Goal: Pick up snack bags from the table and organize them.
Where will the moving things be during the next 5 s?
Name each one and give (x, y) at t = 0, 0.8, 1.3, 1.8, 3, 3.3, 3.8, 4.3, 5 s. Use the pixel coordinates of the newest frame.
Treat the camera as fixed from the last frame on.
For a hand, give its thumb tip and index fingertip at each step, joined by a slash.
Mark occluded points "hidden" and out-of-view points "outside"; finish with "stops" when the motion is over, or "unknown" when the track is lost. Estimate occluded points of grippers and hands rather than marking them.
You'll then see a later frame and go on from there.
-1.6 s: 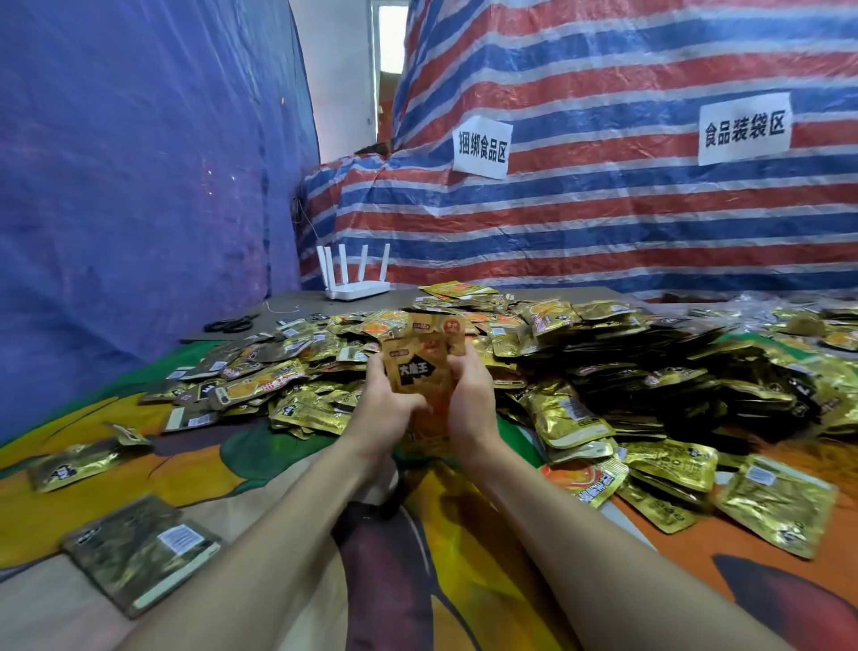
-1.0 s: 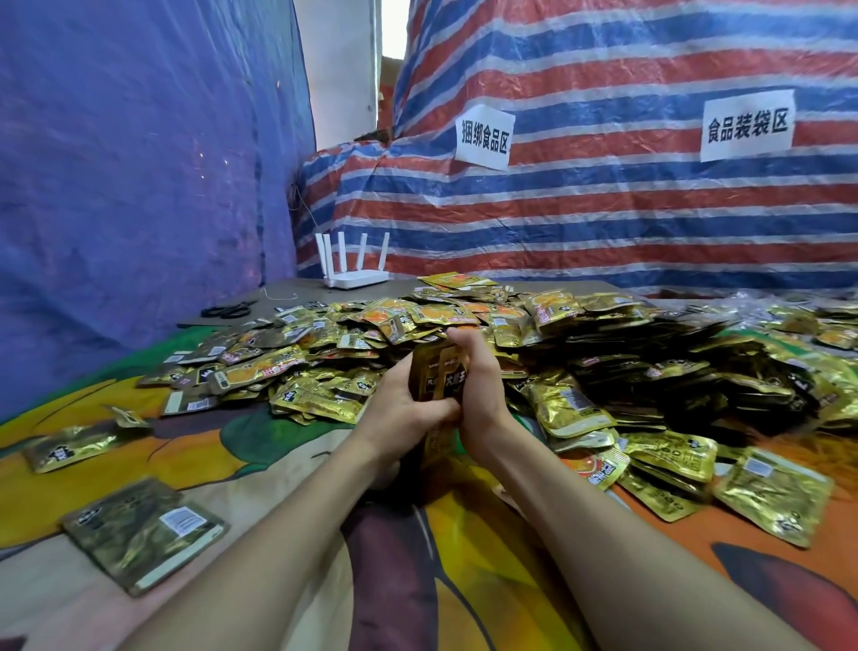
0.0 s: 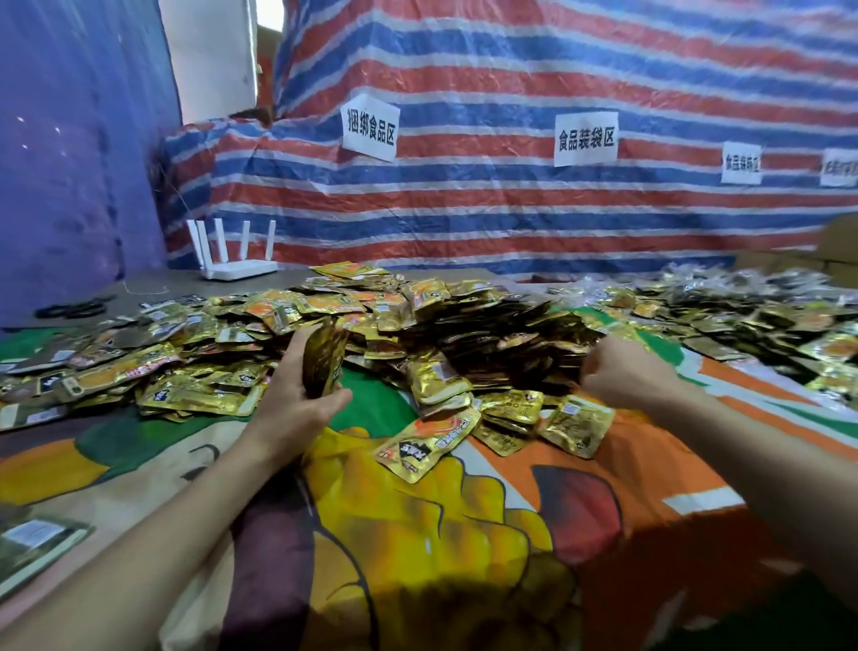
stack of gold snack bags: (323, 360) (333, 366) (303, 388) (303, 394) (267, 367) (284, 364) (288, 370) (320, 375) (474, 276)
thin yellow rubber band: hidden hidden (344, 353) (336, 371) (305, 365) hidden hidden hidden hidden
left hand: (358, 388)/(351, 337) (358, 396)/(356, 355) (334, 392)/(343, 373) (330, 390)/(343, 382) (268, 321)/(288, 337) (268, 321)/(315, 343) (282, 332)/(328, 340) (320, 334)/(346, 349) (350, 374)/(357, 377)
right hand: (585, 381)/(579, 385) (627, 382)/(643, 379) (360, 352)/(358, 365) (339, 367)/(340, 379) (293, 387)/(305, 332) (272, 403)/(283, 334) (292, 371)/(299, 340) (311, 372)/(314, 363) (469, 272)/(477, 270)

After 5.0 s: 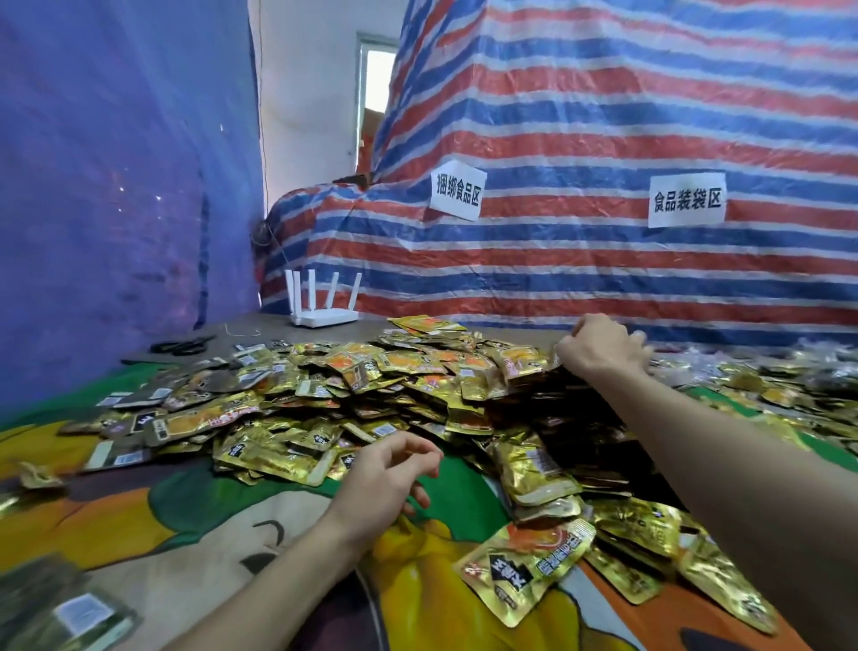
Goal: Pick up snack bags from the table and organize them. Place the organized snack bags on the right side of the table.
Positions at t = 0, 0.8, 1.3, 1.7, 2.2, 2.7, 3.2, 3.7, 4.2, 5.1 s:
stack of gold snack bags: hidden (312, 450) (329, 441) (346, 400) (391, 395) (421, 418) (396, 433) (416, 441) (406, 448) (414, 455)
left hand: (433, 454)/(440, 459) (282, 481)/(320, 415) (306, 441)/(325, 416) (288, 381)/(292, 385) (367, 392)/(349, 371) (412, 423)/(383, 440) (403, 439)/(397, 411) (440, 459)/(419, 421) (441, 469)/(427, 423) (439, 498)/(448, 463)
right hand: (572, 342)/(581, 339) (328, 475)/(350, 409) (352, 461)/(365, 457) (408, 393)/(415, 384) (438, 393)/(451, 391) (456, 399)/(448, 388) (430, 400)/(409, 401) (433, 372)/(401, 404) (422, 386)/(413, 405) (847, 546)/(833, 544)

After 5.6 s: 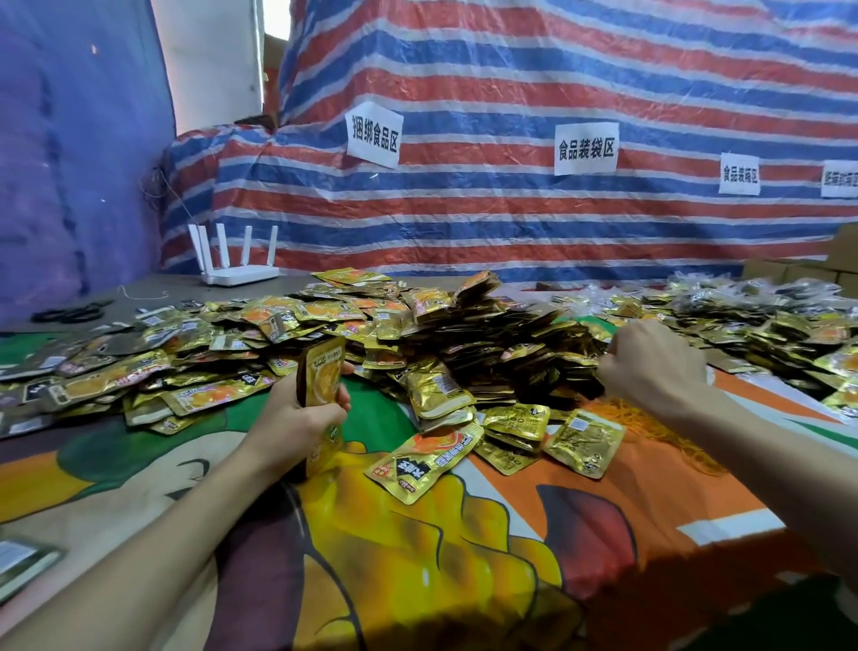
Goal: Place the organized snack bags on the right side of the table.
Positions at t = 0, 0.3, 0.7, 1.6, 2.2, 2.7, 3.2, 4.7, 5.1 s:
stack of gold snack bags: (322, 396) (308, 395) (285, 395) (275, 383) (257, 363) (269, 369) (367, 299) (482, 287) (482, 287)
thin yellow rubber band: hidden (421, 363) (328, 371) (327, 362) hidden hidden hidden hidden hidden
left hand: (347, 414)/(356, 384) (337, 402)/(349, 364) (310, 399)/(324, 368) (308, 384)/(311, 358) (283, 348)/(307, 329) (296, 353)/(318, 342) (309, 342)/(338, 356) (163, 386)/(119, 365) (152, 382)/(149, 369)
right hand: (625, 366)/(631, 378) (431, 350)/(427, 361) (334, 361)/(333, 368) (330, 378)/(330, 338) (266, 408)/(280, 358) (269, 419)/(299, 348) (347, 331)/(382, 291) (241, 388)/(229, 337) (268, 366)/(252, 351)

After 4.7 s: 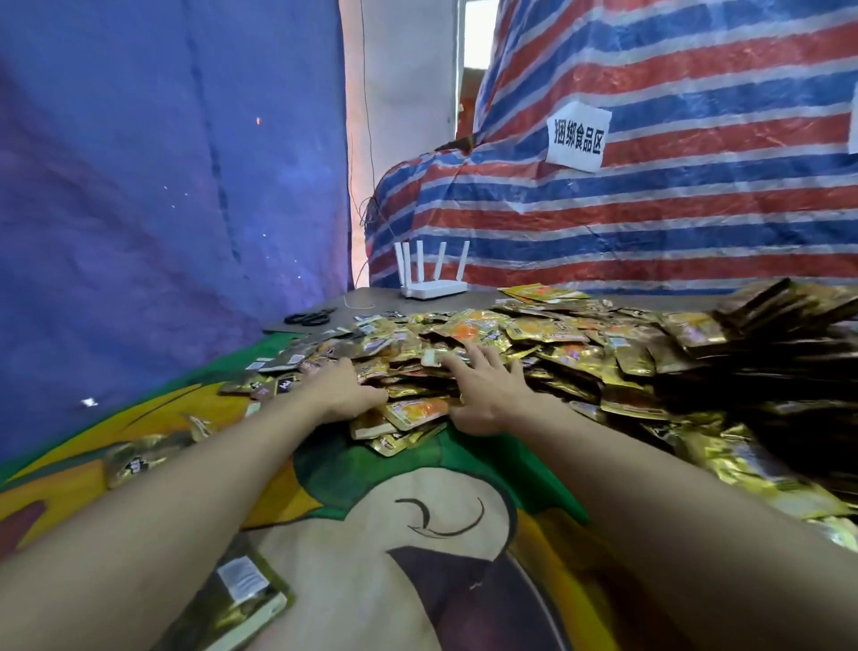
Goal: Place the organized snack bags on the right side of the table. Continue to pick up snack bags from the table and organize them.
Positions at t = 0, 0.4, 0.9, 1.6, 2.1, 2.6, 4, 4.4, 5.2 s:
stack of gold snack bags: (416, 369) (426, 368) (448, 350) (506, 392) (566, 387) (558, 397) (543, 409) (561, 426) (572, 430)
left hand: (378, 395)/(343, 368) (370, 390)/(368, 376) (416, 377)/(415, 375) (463, 391)/(462, 391) (587, 372)/(574, 394) (583, 381)/(577, 395) (570, 431)/(565, 398) (597, 459)/(572, 438) (614, 475)/(597, 441)
right hand: (449, 409)/(438, 351) (478, 387)/(462, 368) (506, 388)/(499, 378) (568, 357)/(554, 342) (591, 371)/(590, 364) (591, 384)/(563, 391) (571, 420)/(580, 369) (671, 445)/(636, 417) outside

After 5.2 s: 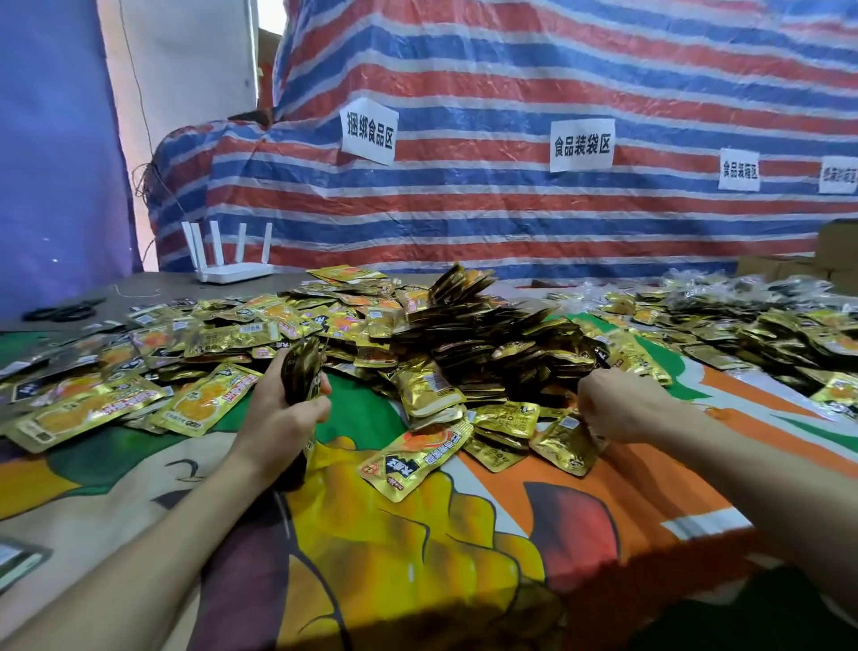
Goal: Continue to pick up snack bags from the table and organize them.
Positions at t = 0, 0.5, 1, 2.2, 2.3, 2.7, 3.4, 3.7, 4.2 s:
stack of gold snack bags: (303, 383) (296, 398) (289, 393) (251, 379) (256, 380) (277, 376) (283, 378) (297, 360) (377, 317)
thin yellow rubber band: hidden (352, 361) (333, 374) (289, 380) (286, 383) hidden hidden hidden hidden
left hand: (329, 407)/(326, 388) (328, 403)/(349, 386) (307, 385)/(319, 365) (232, 332)/(251, 349) (237, 334)/(263, 352) (273, 340)/(318, 362) (294, 348)/(329, 361) (303, 331)/(334, 356) (247, 363)/(267, 373)
right hand: (594, 405)/(590, 413) (368, 357)/(366, 365) (348, 374)/(342, 380) (269, 410)/(283, 354) (269, 410)/(277, 352) (269, 416)/(272, 354) (265, 432)/(294, 365) (291, 410)/(318, 337) (365, 312)/(381, 296)

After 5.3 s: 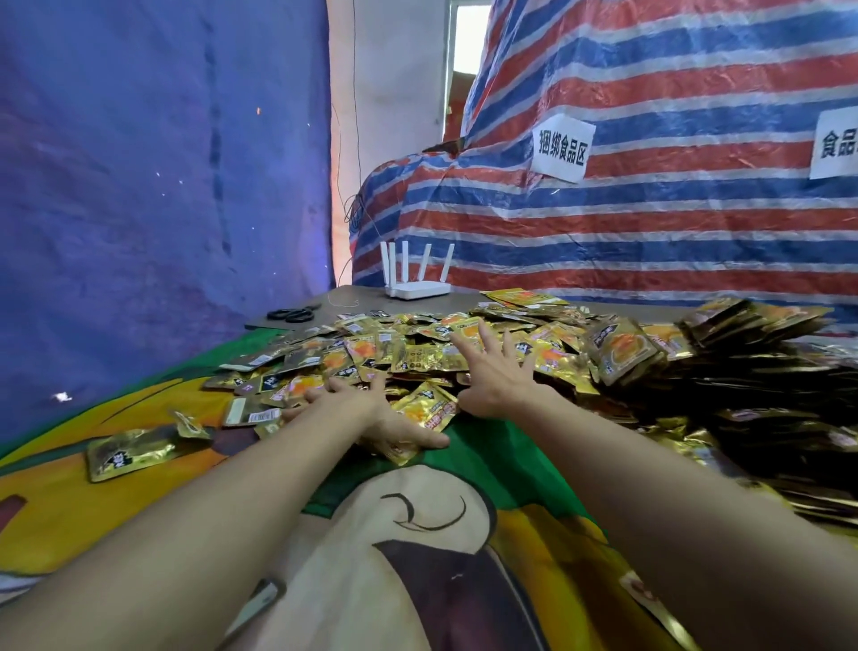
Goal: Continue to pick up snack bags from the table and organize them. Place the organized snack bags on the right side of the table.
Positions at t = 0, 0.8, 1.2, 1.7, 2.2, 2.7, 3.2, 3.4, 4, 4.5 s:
bunch of gold snack bags: (426, 396) (467, 391) (528, 351) (563, 371) (534, 385) (514, 394) (491, 422) (474, 412) (552, 409) (567, 415)
left hand: (449, 436)/(373, 369) (408, 454)/(397, 390) (412, 406)/(399, 364) (513, 383)/(503, 400) (467, 379)/(494, 396) (556, 387)/(525, 417) (474, 376)/(509, 392) (505, 392)/(464, 374) (622, 437)/(531, 398) (590, 466)/(591, 410)
right hand: (465, 397)/(449, 332) (520, 352)/(499, 341) (587, 360)/(588, 383) (606, 373)/(599, 383) (586, 383)/(567, 406) (571, 388)/(555, 435) (527, 430)/(495, 395) (512, 461)/(475, 424) (601, 441)/(541, 379) (583, 404)/(550, 375)

